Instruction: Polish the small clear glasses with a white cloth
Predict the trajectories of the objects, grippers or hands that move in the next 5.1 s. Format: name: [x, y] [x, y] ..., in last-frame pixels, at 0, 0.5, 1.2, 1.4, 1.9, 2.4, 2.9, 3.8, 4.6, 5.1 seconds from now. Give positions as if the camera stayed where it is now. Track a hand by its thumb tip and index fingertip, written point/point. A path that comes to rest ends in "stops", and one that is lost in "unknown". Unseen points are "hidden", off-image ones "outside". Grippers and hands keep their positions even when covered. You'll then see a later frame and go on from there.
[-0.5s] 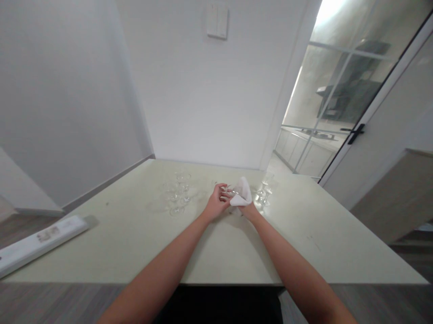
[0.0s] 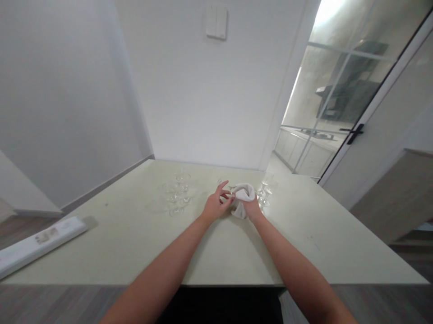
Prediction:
white cloth: [242, 198] [238, 204] [238, 198] [238, 197] [240, 202] [236, 204] [228, 199] [245, 231] [235, 206] [237, 201]
clear stemmed glass: [235, 194] [229, 198] [231, 230] [222, 240] [231, 201] [227, 193] [222, 196] [234, 215] [227, 197] [229, 196]
left hand: [232, 199]/[228, 184] [220, 187]/[220, 188] [237, 206]/[240, 199] [238, 215]/[240, 214] [220, 186]/[223, 187] [210, 183]/[212, 186] [214, 187]/[216, 190] [229, 202]/[231, 205] [218, 188]/[220, 196] [217, 188]/[220, 196]
right hand: [236, 195]/[239, 188] [248, 187]/[238, 190] [244, 189]/[231, 195] [248, 188]/[231, 193] [265, 188]/[237, 188] [252, 189]/[232, 192] [224, 222]/[224, 194] [237, 221]/[234, 218] [228, 209]/[230, 197] [232, 204]/[236, 192]

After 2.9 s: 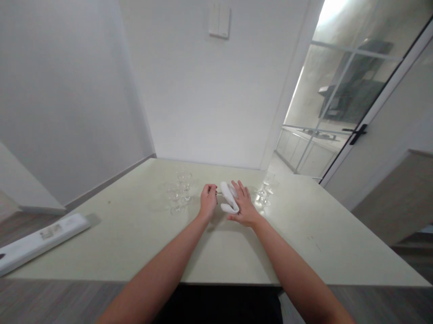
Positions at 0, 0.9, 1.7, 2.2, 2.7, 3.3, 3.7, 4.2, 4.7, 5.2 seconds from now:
white cloth: [229, 198] [245, 231] [235, 206] [237, 201] [239, 203] [241, 206] [241, 203] [240, 209] [238, 206] [239, 213]
clear stemmed glass: [223, 195] [234, 214] [228, 197] [229, 195] [231, 194] [232, 191] [232, 194] [234, 198] [228, 197] [235, 203]
left hand: [215, 186]/[217, 189] [230, 202]/[232, 204] [219, 187]/[220, 195] [218, 187]/[220, 195] [221, 188]/[222, 193] [225, 188]/[225, 189] [221, 185]/[226, 191] [226, 192]/[230, 195] [217, 187]/[221, 190] [223, 188]/[226, 194]
right hand: [224, 221]/[224, 193] [237, 220]/[234, 218] [228, 208]/[230, 196] [232, 204]/[237, 191] [236, 196]/[239, 191] [240, 191]/[239, 189] [239, 194]/[241, 186] [240, 192]/[239, 193] [241, 196]/[239, 193] [237, 203]/[235, 201]

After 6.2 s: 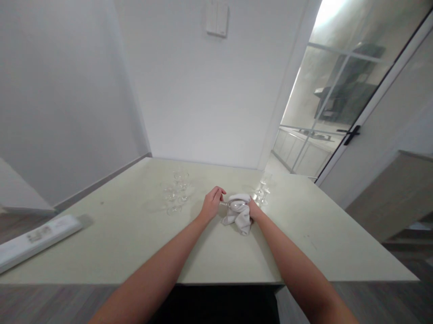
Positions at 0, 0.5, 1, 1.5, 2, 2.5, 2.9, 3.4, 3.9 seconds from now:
white cloth: [239, 212] [237, 212] [232, 205] [229, 210] [228, 220] [228, 217] [226, 207] [229, 218] [225, 208]
clear stemmed glass: [234, 205] [231, 202] [242, 189] [229, 193] [227, 193] [228, 193] [217, 184] [230, 192] [264, 194]
left hand: [222, 190]/[225, 195] [217, 186]/[220, 191] [228, 195]/[228, 198] [228, 192]/[225, 184] [231, 196]/[229, 184] [230, 191]/[226, 181] [219, 184]/[212, 173] [234, 200]/[231, 182] [273, 204]/[269, 183]
right hand: [234, 206]/[234, 202] [233, 207]/[231, 200] [235, 196]/[234, 192] [230, 208]/[224, 203] [226, 209]/[221, 200] [228, 205]/[222, 198] [236, 196]/[230, 194] [233, 201]/[230, 198] [231, 191]/[235, 185]

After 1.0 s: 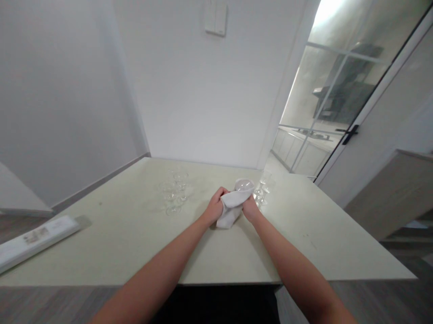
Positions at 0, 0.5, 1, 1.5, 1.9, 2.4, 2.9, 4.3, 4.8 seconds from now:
white cloth: [232, 205] [228, 209] [228, 220] [228, 217] [225, 207] [229, 218] [224, 207] hidden hidden
clear stemmed glass: [242, 189] [228, 193] [227, 193] [228, 193] [216, 184] [230, 192] [265, 193] hidden hidden
left hand: [228, 195]/[227, 198] [228, 192]/[225, 183] [231, 196]/[229, 184] [230, 191]/[225, 181] [219, 184]/[212, 173] [234, 200]/[230, 181] [273, 204]/[269, 182] unknown
right hand: [234, 196]/[233, 192] [229, 208]/[223, 203] [226, 209]/[220, 200] [228, 205]/[221, 198] [235, 196]/[229, 193] [233, 201]/[229, 198] [230, 191]/[234, 184] unknown

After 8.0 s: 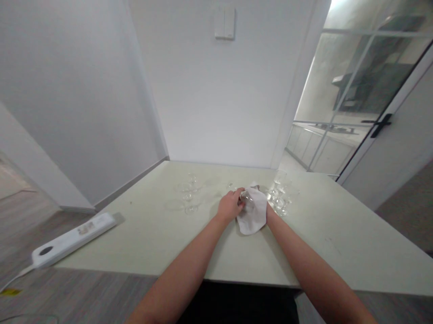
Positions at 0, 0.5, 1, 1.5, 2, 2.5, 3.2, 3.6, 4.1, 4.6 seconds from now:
left hand: [244, 204]/[242, 193] [244, 201]/[244, 188] [238, 190]/[229, 180] [236, 188]/[240, 193] [241, 190]/[240, 189] [232, 189]/[236, 194] [249, 210]/[246, 194] [234, 185]/[238, 194] [248, 205]/[246, 198] [229, 185]/[234, 194]
right hand: [249, 188]/[244, 193] [252, 191]/[252, 188] [259, 188]/[254, 188] [251, 192]/[251, 191] [251, 190]/[250, 191] [244, 199]/[249, 193] [256, 188]/[252, 197] [247, 196]/[248, 191] [254, 189]/[250, 197] [248, 198]/[246, 194]

